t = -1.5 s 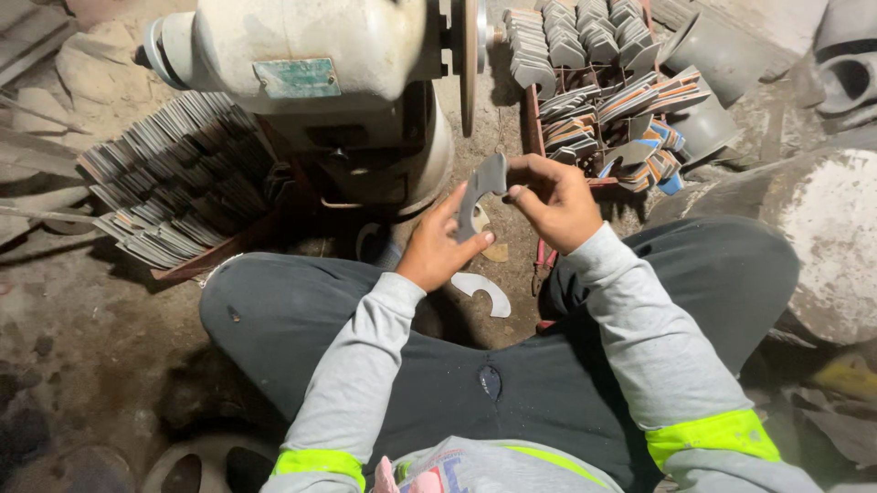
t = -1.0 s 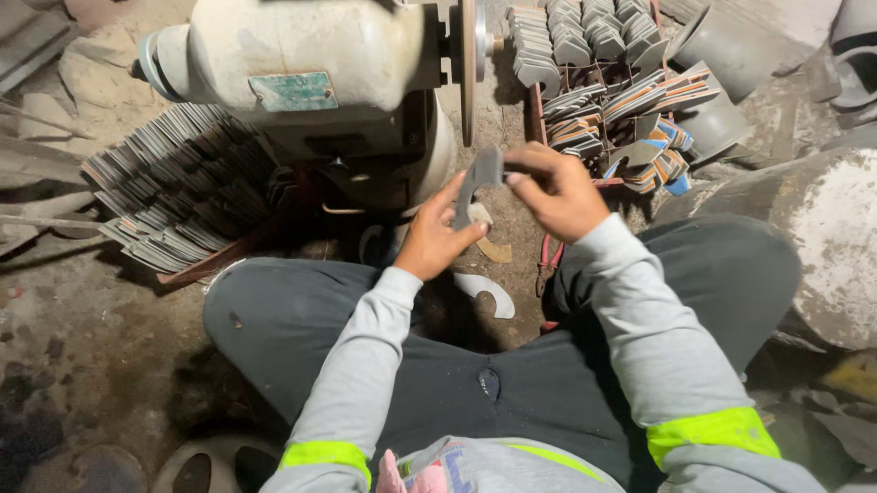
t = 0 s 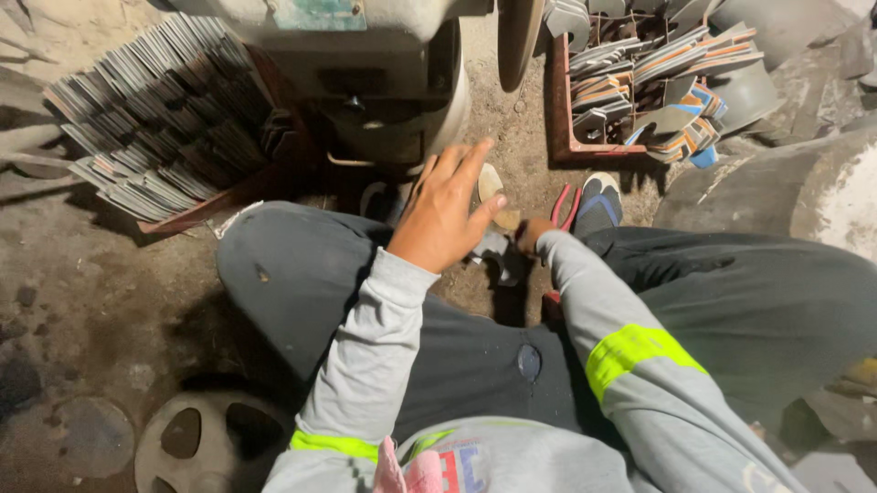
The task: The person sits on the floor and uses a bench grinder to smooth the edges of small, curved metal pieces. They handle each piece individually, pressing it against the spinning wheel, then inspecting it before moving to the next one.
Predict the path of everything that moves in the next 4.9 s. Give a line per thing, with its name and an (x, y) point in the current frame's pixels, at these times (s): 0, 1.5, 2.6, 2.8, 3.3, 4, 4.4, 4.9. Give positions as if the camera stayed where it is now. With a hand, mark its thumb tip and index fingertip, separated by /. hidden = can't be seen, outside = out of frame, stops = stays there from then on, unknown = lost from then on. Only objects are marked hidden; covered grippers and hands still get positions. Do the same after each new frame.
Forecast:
rust-stained curved metal plate: (495, 196) (543, 172) (501, 138) (519, 158) (497, 97) (526, 137) (497, 94) (505, 140)
left hand: (500, 201)/(486, 138) (528, 209)/(540, 190) (504, 202)/(501, 165) (484, 212)/(476, 153) (501, 134)/(504, 133) (495, 206)/(482, 156) (498, 137)/(504, 135) (500, 209)/(498, 168)
right hand: (506, 248)/(508, 240) (546, 127)/(556, 102) (535, 142)/(513, 102) (557, 146)/(538, 119) (518, 85)/(505, 41) (551, 151)/(531, 111) (514, 94)/(506, 37) (553, 159)/(522, 114)

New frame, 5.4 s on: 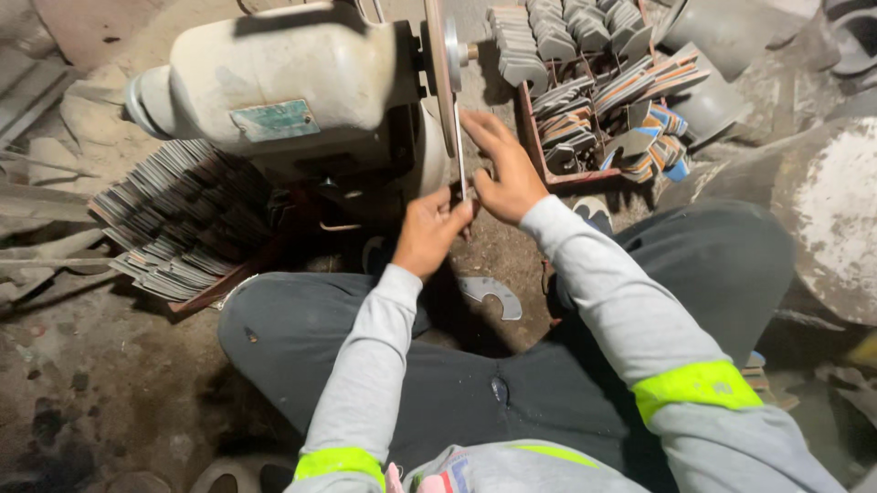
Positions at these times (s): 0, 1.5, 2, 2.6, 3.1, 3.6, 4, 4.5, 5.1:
rust-stained curved metal plate: (459, 153) (480, 185) (460, 149) (469, 195) (464, 154) (474, 194) (464, 155) (485, 189) (528, 170)
left hand: (473, 206)/(477, 192) (508, 260)/(466, 189) (472, 190)/(477, 169) (482, 265)/(444, 192) (475, 191)/(478, 163) (476, 268)/(443, 197) (482, 214)/(474, 170) (448, 249)/(447, 183) (519, 250)/(487, 203)
right hand: (487, 173)/(463, 118) (505, 168)/(503, 137) (481, 142)/(460, 102) (520, 191)/(499, 171) (480, 138)/(462, 102) (527, 199)/(501, 179) (477, 153)/(464, 126) (547, 188)/(509, 162) (528, 184)/(543, 170)

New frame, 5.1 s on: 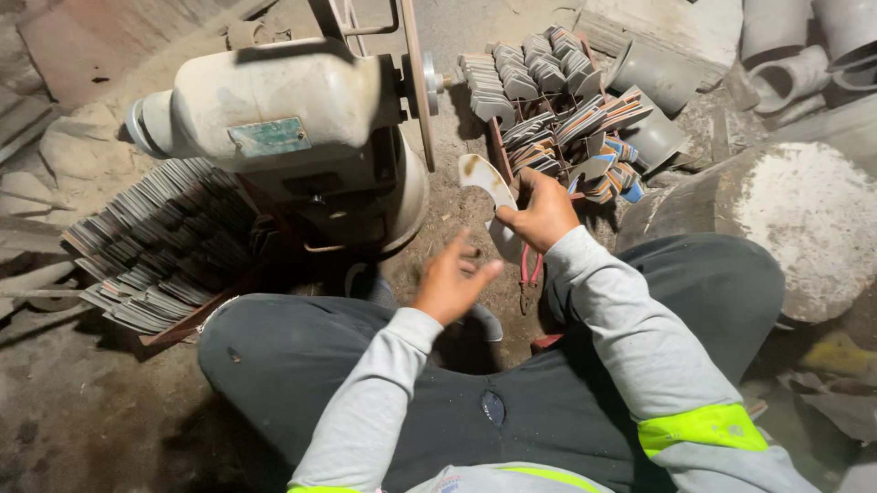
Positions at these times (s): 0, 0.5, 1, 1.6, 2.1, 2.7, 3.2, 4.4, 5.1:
curved grey metal plate: (486, 319) (486, 319) (486, 319) (486, 319) (486, 319) (486, 319) (486, 319) (486, 319) (452, 295)
rust-stained curved metal plate: (500, 196) (443, 183) (436, 179) (471, 212) (437, 175) (462, 214) (464, 219) (481, 312) (458, 330)
left hand: (495, 270)/(464, 228) (461, 236)/(464, 218) (450, 231)/(457, 217) (434, 254)/(428, 209) (449, 216)/(454, 203) (453, 266)/(443, 225) (427, 263)/(419, 218) (433, 255)/(419, 229) (438, 272)/(425, 248)
right hand: (501, 208)/(513, 197) (457, 186)/(443, 154) (455, 185)/(436, 142) (485, 202)/(471, 177) (456, 168)/(435, 136) (496, 213)/(462, 191) (510, 194)/(491, 150) (489, 310)/(497, 295) (474, 318)/(473, 308)

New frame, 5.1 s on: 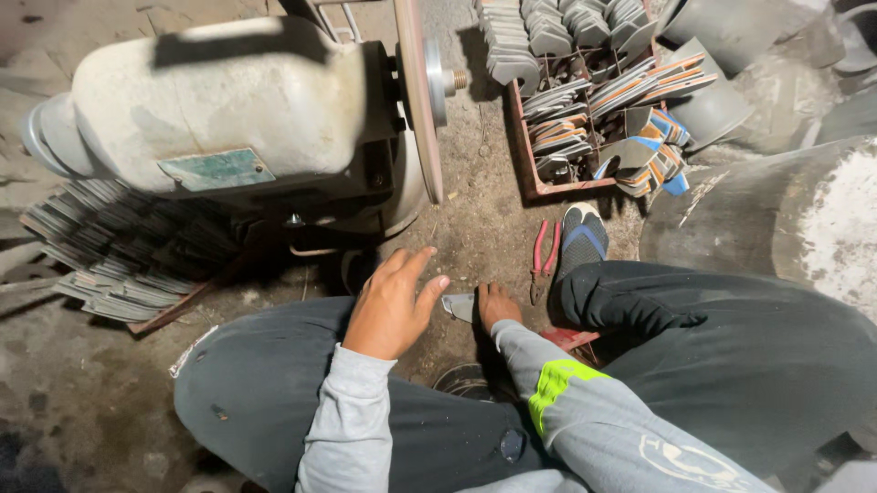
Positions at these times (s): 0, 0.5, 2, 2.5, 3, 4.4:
curved grey metal plate: (450, 303) (430, 287) (352, 345) (451, 338) (528, 407) (543, 481)
curved grey metal plate: hidden (484, 307) (459, 304) (460, 227) (448, 244) (473, 350)
rust-stained curved metal plate: (463, 307) (438, 264) (426, 278) (441, 253) (432, 235) (460, 339)
left hand: (444, 278)/(429, 247) (424, 239)/(388, 207) (402, 230)/(412, 225) (408, 213)/(408, 204) (415, 215)/(428, 189) (495, 302)/(496, 234)
right hand: (481, 295)/(480, 283) (436, 280)/(441, 267) (474, 313)/(470, 294) (480, 254)/(480, 229) (470, 274)/(455, 227) (507, 314)/(482, 277)

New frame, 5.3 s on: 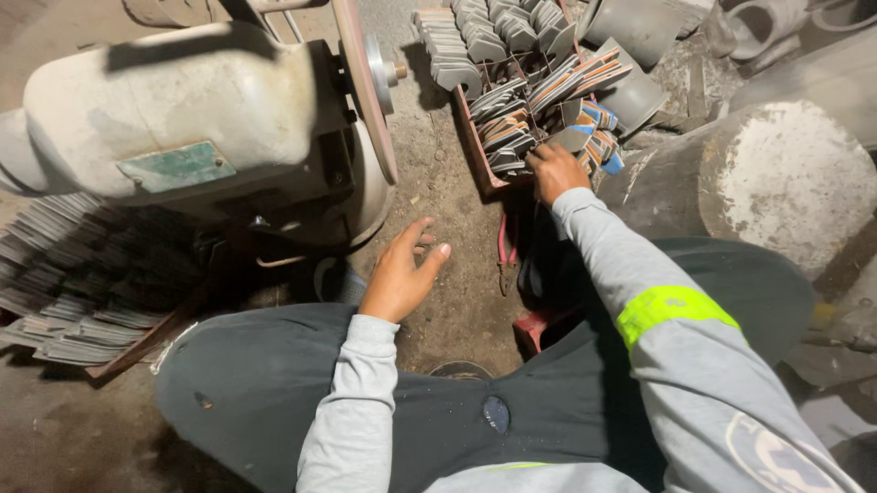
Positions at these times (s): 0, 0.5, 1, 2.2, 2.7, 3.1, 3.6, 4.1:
stack of curved metal plates: (458, 78) (458, 78) (458, 78) (451, 67) (479, 157) (431, 265) (413, 271) (427, 236)
left hand: (445, 251)/(429, 220) (452, 262)/(438, 230) (451, 272)/(433, 240) (436, 288)/(417, 261) (453, 228)/(431, 191) (421, 257)/(381, 205) (395, 233)/(401, 229) (380, 234)/(349, 212)
right hand: (537, 170)/(523, 153) (524, 177)/(511, 155) (516, 161)/(530, 148) (462, 89)/(452, 59) (503, 126)/(512, 143) (471, 249)/(443, 249) (419, 316)/(433, 253) (424, 272)/(438, 247)

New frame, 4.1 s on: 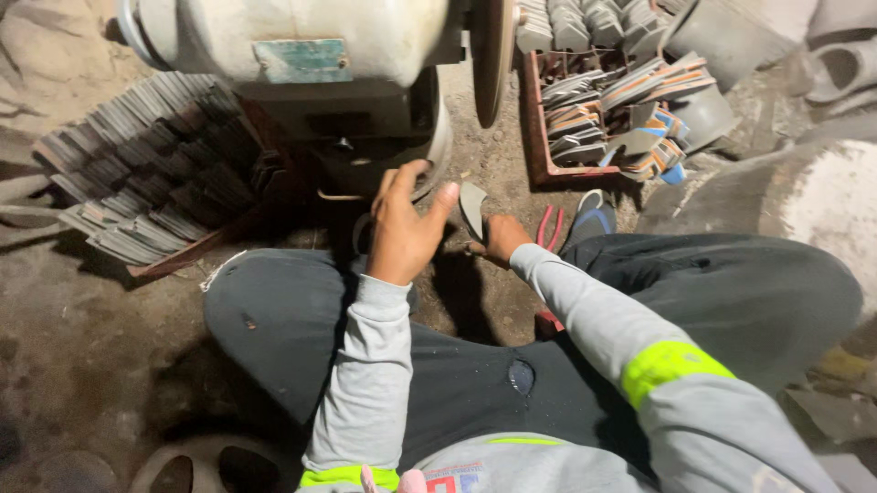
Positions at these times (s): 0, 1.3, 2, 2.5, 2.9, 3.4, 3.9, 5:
stack of curved metal plates: (474, 212) (457, 216) (483, 240) stops
curved grey metal plate: hidden hidden (501, 150) (466, 123) (501, 183) (467, 125) (481, 164) (469, 135)
left hand: (452, 189)/(424, 163) (453, 217)/(431, 194) (496, 213)/(491, 187) (475, 165)/(480, 162) (476, 228)/(461, 185) (472, 161)/(476, 162) (483, 220)/(474, 190) (475, 190)/(483, 181)
right hand: (464, 247)/(482, 226) (452, 230)/(468, 211) (511, 155)/(509, 118) (483, 123)/(472, 78) (532, 179)/(511, 148) (487, 124)/(475, 81) (509, 180)/(488, 130) (488, 145)/(476, 92)

